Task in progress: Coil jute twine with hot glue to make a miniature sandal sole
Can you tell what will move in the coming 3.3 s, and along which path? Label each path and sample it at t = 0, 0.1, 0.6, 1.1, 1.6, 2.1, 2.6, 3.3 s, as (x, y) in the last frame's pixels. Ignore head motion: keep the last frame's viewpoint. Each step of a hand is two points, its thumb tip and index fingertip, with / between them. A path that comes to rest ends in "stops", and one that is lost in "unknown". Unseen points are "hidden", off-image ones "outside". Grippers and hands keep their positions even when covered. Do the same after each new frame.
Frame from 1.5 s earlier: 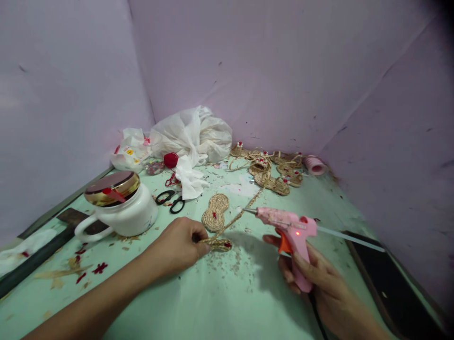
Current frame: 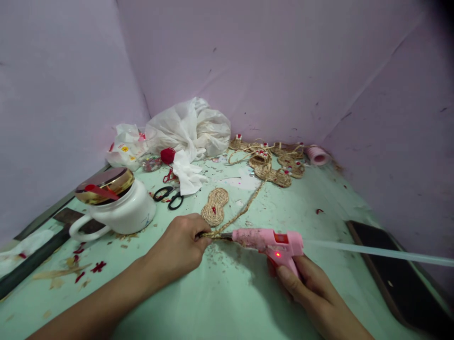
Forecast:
pink hot glue gun: (277, 246) (278, 247) (287, 248) (292, 248) (291, 248) (290, 248) (289, 246) (291, 245)
right hand: (275, 262)/(276, 282) (277, 263)/(280, 283) (286, 264)/(290, 286) (291, 263)/(299, 292) (290, 265)/(301, 291) (287, 263)/(298, 285) (289, 263)/(283, 275) (290, 263)/(285, 276)

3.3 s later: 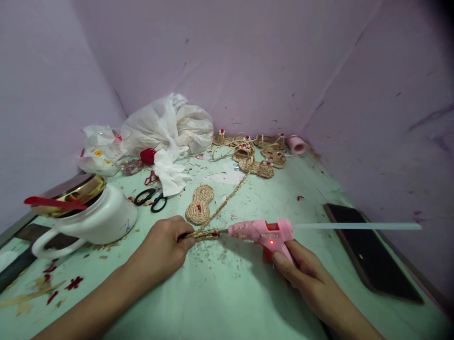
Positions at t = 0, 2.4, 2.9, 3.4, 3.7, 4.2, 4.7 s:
pink hot glue gun: (270, 234) (277, 206) stops
partly coiled jute twine sole: (203, 235) (207, 247) (205, 244) (210, 246) (211, 246) (212, 245) (203, 243)
right hand: (271, 251)/(268, 265) (230, 234)/(222, 237) (227, 231)/(221, 237) (230, 238)/(221, 240) (229, 238)/(221, 242) (229, 241)/(220, 242) (209, 240)/(206, 242)

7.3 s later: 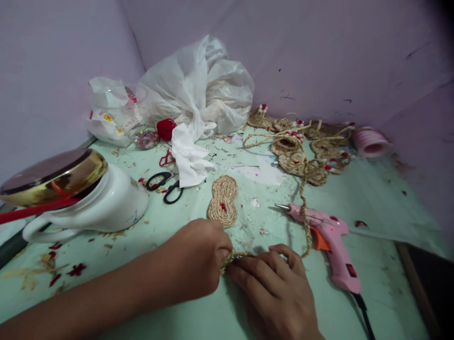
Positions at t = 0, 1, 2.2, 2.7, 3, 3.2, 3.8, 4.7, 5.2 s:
left hand: (223, 254)/(216, 270) (221, 269)/(222, 276) (224, 271)/(223, 275) (225, 264)/(228, 264) (224, 265)/(228, 265) (225, 265)/(226, 267) (223, 270)/(223, 273) stops
right hand: (243, 269)/(229, 270) (270, 251)/(249, 249) (256, 274)/(245, 260) (264, 274)/(253, 270) (255, 277)/(249, 275) (257, 280)/(250, 272) (247, 277)/(235, 255) (241, 274)/(233, 260) (237, 272)/(229, 262)

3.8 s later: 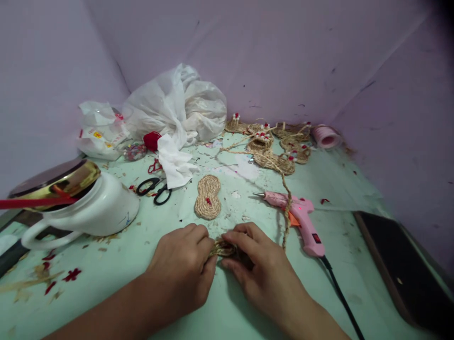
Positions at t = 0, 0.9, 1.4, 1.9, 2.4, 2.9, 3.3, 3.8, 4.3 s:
partly coiled jute twine sole: (222, 248) (219, 249) (217, 249) (218, 250) (215, 249) (223, 251) (226, 254) (214, 235) (182, 195)
left hand: (211, 253)/(211, 258) (207, 256)/(210, 257) (209, 256)/(210, 261) (211, 253)/(209, 264) (210, 254)/(211, 260) (208, 257)/(210, 262) (210, 256)/(211, 264) (197, 237)/(198, 243) (177, 208)/(179, 208)
right hand: (232, 257)/(220, 239) (226, 254)/(219, 244) (223, 254)/(217, 247) (222, 254)/(216, 250) (222, 254)/(218, 250) (243, 249)/(238, 222) (275, 223)/(269, 210) (313, 210)/(308, 212) (295, 225)/(310, 235)

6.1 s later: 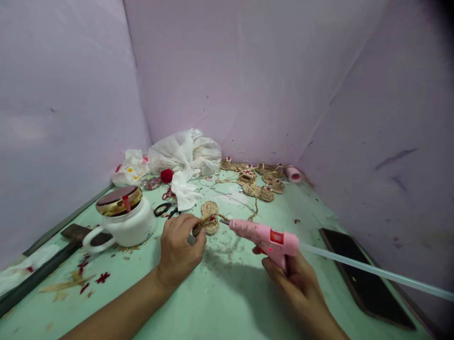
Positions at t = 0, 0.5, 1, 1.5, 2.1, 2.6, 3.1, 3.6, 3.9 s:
pink hot glue gun: (272, 242) (269, 240) (268, 241) (266, 242) (264, 243) (260, 245) stops
left hand: (200, 227)/(202, 223) (203, 228)/(205, 224) (203, 229)/(205, 225) (204, 230)/(205, 229) (208, 232)/(207, 235) (211, 232)/(211, 235) stops
right hand: (265, 259)/(258, 247) (265, 258)/(259, 248) (264, 257)/(260, 251) (262, 257)/(261, 252) (261, 260)/(260, 256) (258, 261)/(259, 260) (257, 261)/(259, 265) (257, 262)/(260, 270) (257, 261)/(260, 269)

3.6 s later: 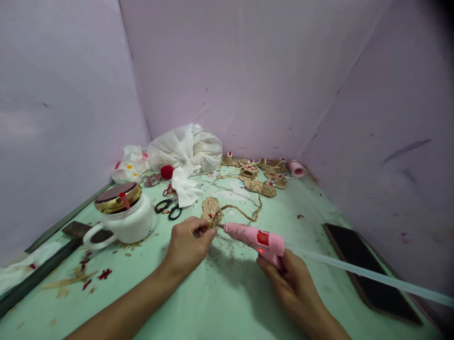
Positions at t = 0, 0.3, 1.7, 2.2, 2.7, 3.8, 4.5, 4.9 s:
pink hot glue gun: (260, 242) (259, 242) (297, 212) (284, 200) (270, 203) stops
partly coiled jute twine sole: (212, 223) (212, 223) (198, 222) (192, 222) (202, 234) (206, 232) (211, 231) (214, 232)
left hand: (214, 229)/(213, 231) (214, 230)/(214, 233) (197, 228)/(200, 225) (184, 229)/(189, 228) (190, 242)/(198, 240) (198, 240)/(202, 243) (206, 240)/(207, 238) (208, 229)/(210, 239)
right hand: (260, 258)/(263, 266) (259, 257)/(262, 265) (287, 228)/(286, 233) (279, 202)/(280, 203) (237, 213)/(231, 213) (226, 240)/(215, 236) (223, 239)/(214, 239) (226, 238)/(218, 230)

